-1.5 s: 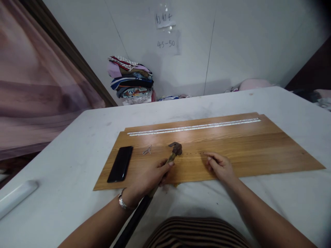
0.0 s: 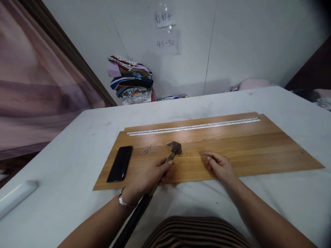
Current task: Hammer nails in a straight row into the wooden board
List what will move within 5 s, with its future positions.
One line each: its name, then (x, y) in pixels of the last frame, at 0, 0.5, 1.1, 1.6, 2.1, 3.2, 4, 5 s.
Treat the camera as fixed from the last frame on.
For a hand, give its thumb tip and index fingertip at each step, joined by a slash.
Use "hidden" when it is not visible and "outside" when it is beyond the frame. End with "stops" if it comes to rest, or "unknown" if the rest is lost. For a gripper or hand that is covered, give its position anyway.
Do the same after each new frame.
left hand: (172, 162)/(172, 167) (169, 155)/(172, 164) (169, 158)/(172, 166) stops

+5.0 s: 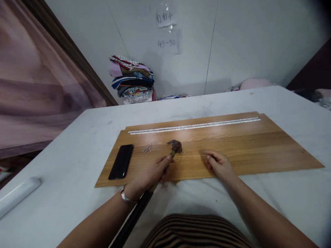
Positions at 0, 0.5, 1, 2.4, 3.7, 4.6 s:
right hand: (207, 157)/(202, 154) (208, 157)/(202, 154) (207, 157)/(202, 154) (217, 147)/(214, 146) (213, 149)/(212, 148) (212, 149)/(211, 148)

